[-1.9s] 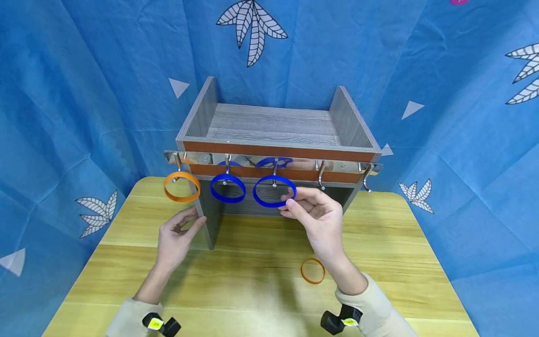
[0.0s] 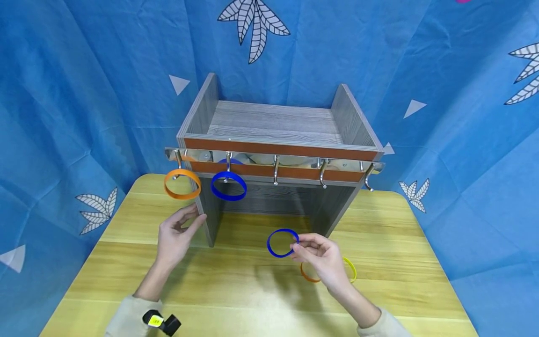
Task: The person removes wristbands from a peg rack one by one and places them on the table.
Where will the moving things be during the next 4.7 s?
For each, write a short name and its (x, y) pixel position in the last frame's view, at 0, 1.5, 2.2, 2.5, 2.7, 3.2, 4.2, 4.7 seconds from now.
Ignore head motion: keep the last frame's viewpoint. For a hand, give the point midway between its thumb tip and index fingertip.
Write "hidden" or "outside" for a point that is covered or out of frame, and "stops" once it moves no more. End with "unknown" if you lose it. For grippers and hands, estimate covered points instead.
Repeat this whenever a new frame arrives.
blue silicone wristband: (283, 242) (282, 270) stops
right hand: (295, 244) (290, 265) (293, 265) (293, 265) (294, 266) (297, 268) (290, 240) (281, 226)

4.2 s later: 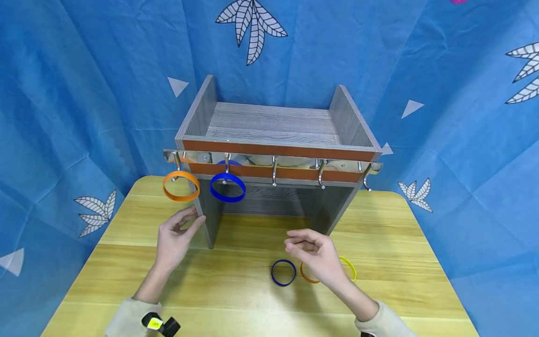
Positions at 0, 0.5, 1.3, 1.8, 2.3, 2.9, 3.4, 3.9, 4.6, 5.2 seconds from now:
blue silicone wristband: (227, 187) (227, 187) (227, 187) (227, 187) (227, 188) (228, 189) (228, 192) (226, 194) (234, 208) (246, 228)
right hand: (289, 241) (280, 227) (264, 204) (254, 196) (244, 194) (245, 195) (246, 195) (247, 197) (253, 210) (264, 228)

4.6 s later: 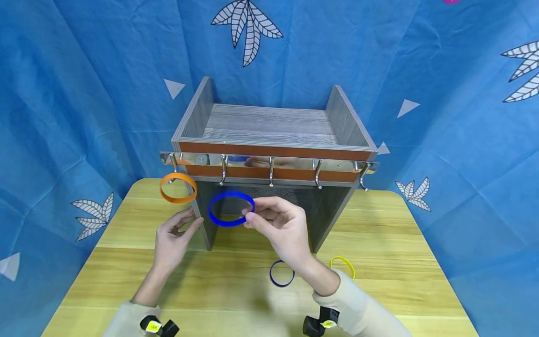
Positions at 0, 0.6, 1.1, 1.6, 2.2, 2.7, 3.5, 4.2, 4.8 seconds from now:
blue silicone wristband: (232, 209) (243, 229) (247, 243) (249, 253) (247, 262) (244, 271) (247, 275) stops
right hand: (250, 211) (261, 229) (263, 242) (262, 252) (260, 260) (255, 266) (258, 268) (260, 270) (269, 267)

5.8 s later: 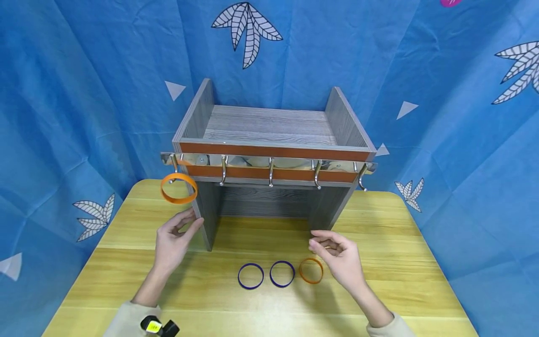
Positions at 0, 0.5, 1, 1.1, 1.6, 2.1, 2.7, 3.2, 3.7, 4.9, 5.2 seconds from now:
orange silicone wristband: (179, 188) (179, 188) (179, 188) (179, 188) (179, 188) (179, 188) (179, 189) (179, 190) (177, 192) (184, 215) (193, 223)
left hand: (203, 215) (203, 216) (202, 215) (202, 215) (192, 212) (180, 204) (176, 198) (174, 200) (168, 198) (174, 219) (182, 227)
right hand: (313, 239) (340, 222) (340, 217) stops

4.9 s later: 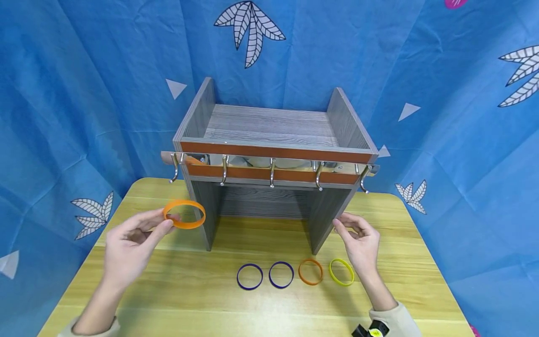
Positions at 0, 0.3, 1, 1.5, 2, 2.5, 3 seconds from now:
orange silicone wristband: (184, 214) (192, 223) (207, 243) (214, 255) (218, 267) (220, 277) (220, 278)
left hand: (173, 218) (182, 226) (198, 244) (207, 254) (212, 265) (215, 271) (215, 272)

